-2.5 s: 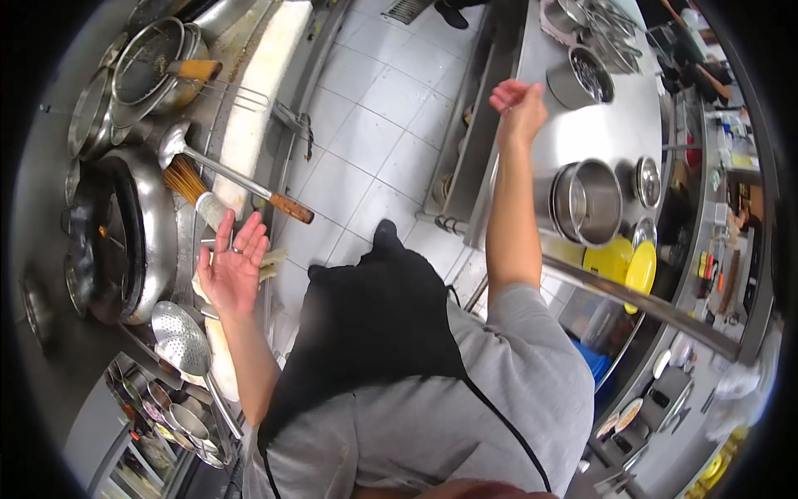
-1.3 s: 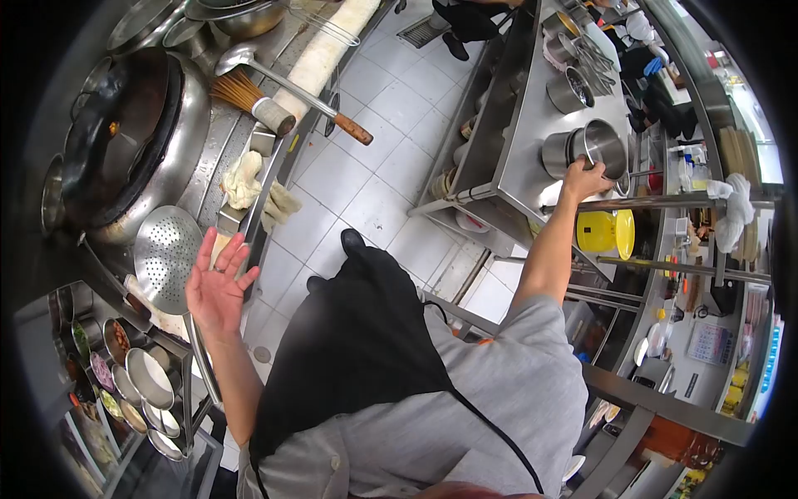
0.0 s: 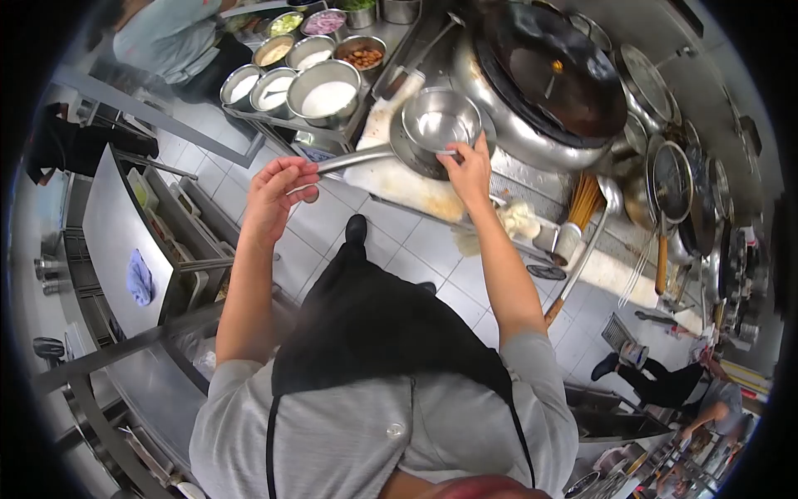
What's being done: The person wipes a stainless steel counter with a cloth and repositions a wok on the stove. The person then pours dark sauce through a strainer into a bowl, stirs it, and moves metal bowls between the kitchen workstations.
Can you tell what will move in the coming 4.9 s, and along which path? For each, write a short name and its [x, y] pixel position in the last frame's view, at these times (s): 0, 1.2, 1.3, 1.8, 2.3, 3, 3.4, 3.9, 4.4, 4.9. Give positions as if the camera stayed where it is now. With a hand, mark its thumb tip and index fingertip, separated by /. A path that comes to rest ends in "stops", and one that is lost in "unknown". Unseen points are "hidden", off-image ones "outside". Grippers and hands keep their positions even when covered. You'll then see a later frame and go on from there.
steel dark sauce pot: hidden outside outside outside outside [440, 50] [521, 139] [522, 140] [514, 135] [513, 132]
left hand: [293, 165]/[302, 162] [204, 102]/[214, 98] [205, 106]/[214, 103] [213, 110]/[221, 104] [219, 88]/[232, 81] [323, 92]/[354, 97] [395, 89]/[415, 105] [394, 88]/[410, 103] stops
right hand: [443, 157]/[450, 149] outside/[406, 8] [402, 2]/[409, 6] outside/[410, 2] outside [487, 63]/[489, 70] [555, 167]/[552, 169] [549, 160]/[544, 160] [545, 146]/[542, 150] [544, 140]/[541, 145]

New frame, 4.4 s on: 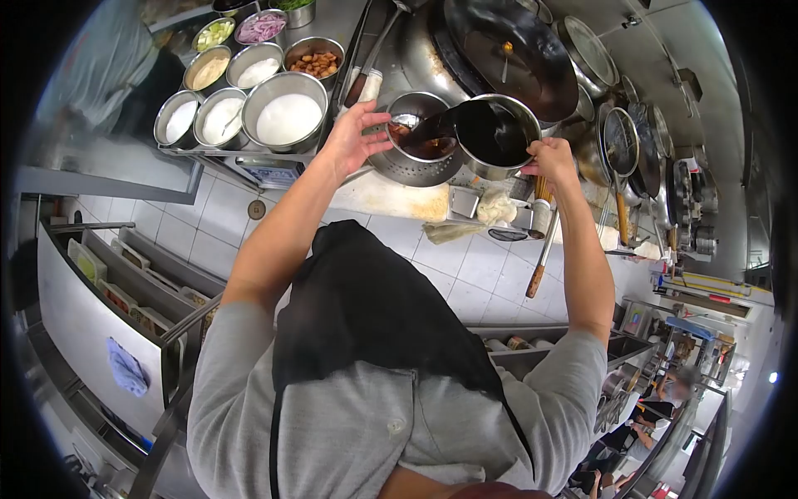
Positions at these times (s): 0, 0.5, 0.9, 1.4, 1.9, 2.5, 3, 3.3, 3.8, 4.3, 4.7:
steel dark sauce pot: [496, 136] [495, 133] [492, 130] [491, 126] [489, 125] [484, 121] [479, 103] [474, 95] [465, 87] [472, 86] [518, 79]
left hand: [371, 101]/[380, 109] [371, 103]/[383, 111] [373, 104]/[381, 110] [374, 107]/[382, 111] [372, 109]/[385, 113] [364, 109]/[380, 111] [362, 104]/[378, 105] [355, 101]/[373, 102] [346, 97]/[366, 101] [347, 92]/[368, 96] [351, 81]/[369, 81]
right hand: [528, 146]/[523, 148] [526, 139]/[523, 144] [527, 133]/[529, 143] [523, 124]/[530, 136] [519, 117]/[528, 119] [516, 109]/[524, 111] [511, 98]/[520, 97] [506, 96]/[515, 94] [494, 98]/[498, 98] [505, 97]/[512, 97] [552, 84]/[558, 93]

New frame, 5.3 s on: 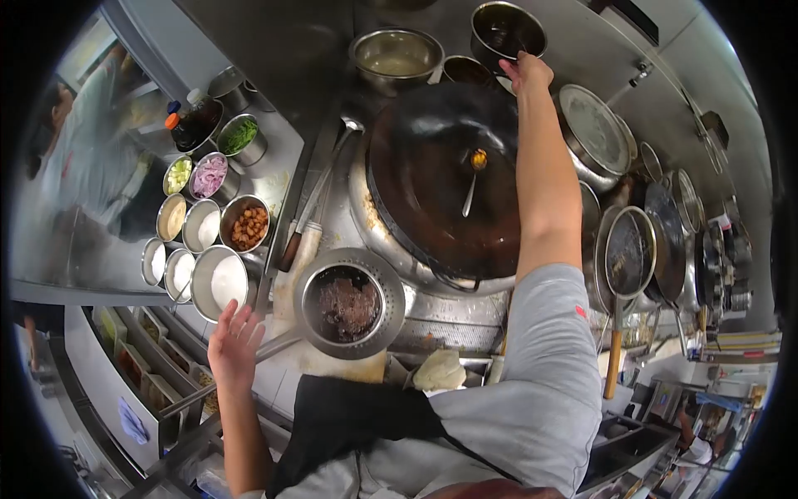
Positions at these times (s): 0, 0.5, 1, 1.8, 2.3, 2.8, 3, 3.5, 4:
small steel pot: [344, 304] [344, 304] [344, 304] [345, 306] [420, 401] outside outside stops
steel dark sauce pot: [507, 37] [513, 80] hidden hidden hidden hidden hidden hidden hidden
left hand: [219, 325]/[234, 303] [217, 335]/[226, 313] [256, 295]/[276, 278] [287, 284]/[309, 277] [345, 398]/[392, 376] outside/[571, 485] outside/[580, 496] outside outside
right hand: [520, 53]/[519, 54] [499, 50]/[503, 51] [476, 245]/[474, 237] [375, 328]/[383, 322] [457, 428]/[470, 424] outside outside outside outside

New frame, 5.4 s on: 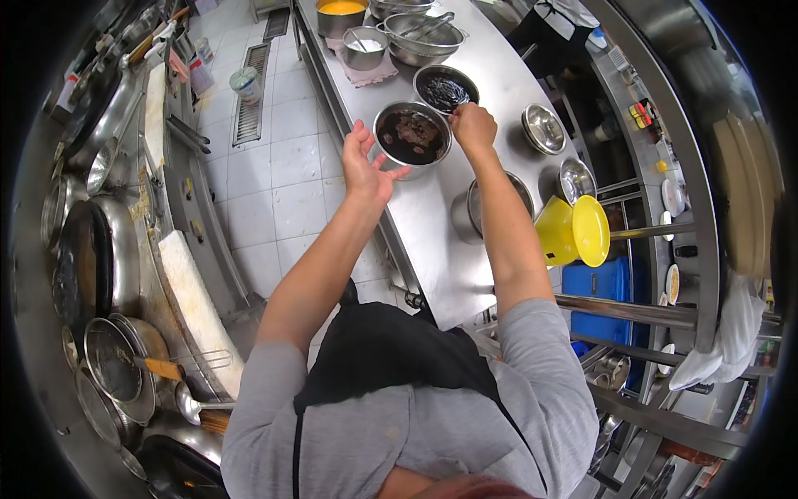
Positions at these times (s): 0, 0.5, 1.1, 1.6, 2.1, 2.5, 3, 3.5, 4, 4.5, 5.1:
small steel pot: [496, 205] [496, 205] [485, 211] [465, 235] [472, 243] [486, 252] [334, 405] outside outside stops
steel pot: hidden hidden [467, 238] [454, 277] [466, 288] stops
steel pot of glossy black paste: [445, 91] [462, 89] stops
yellowish cloth: [320, 420] [320, 420] [320, 420] [320, 420] [320, 420] [320, 420] [320, 420] [320, 420] [320, 420] [328, 425] [339, 432]
left hand: [364, 129]/[361, 123] [370, 88]/[370, 92] [447, 197]/[439, 160] [450, 246]/[430, 196] [452, 244]/[429, 195] [432, 308]/[421, 237] [311, 487]/[278, 450] outside outside outside outside/[340, 492]
right hand: [452, 117]/[457, 117] [468, 111]/[471, 116] [514, 235]/[527, 219] [501, 260]/[505, 243] [505, 265]/[510, 245] [539, 274]/[539, 252] [376, 397]/[361, 382] outside outside [318, 441]/[310, 434] [328, 452]/[333, 452]

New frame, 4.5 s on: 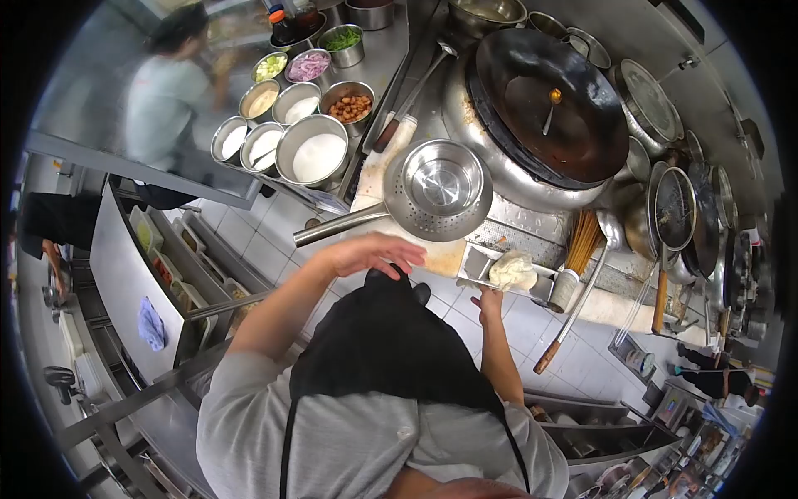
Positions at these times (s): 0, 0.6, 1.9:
yellowish cloth: [472, 303] [479, 323] hidden
steel ladle with wooden handle: [582, 294] [582, 294] [662, 165]
left hand: [400, 242]/[420, 253] [451, 262]/[465, 298] [480, 145]/[501, 156]
right hand: [478, 282]/[483, 276] [499, 324]/[484, 316] [642, 204]/[649, 193]

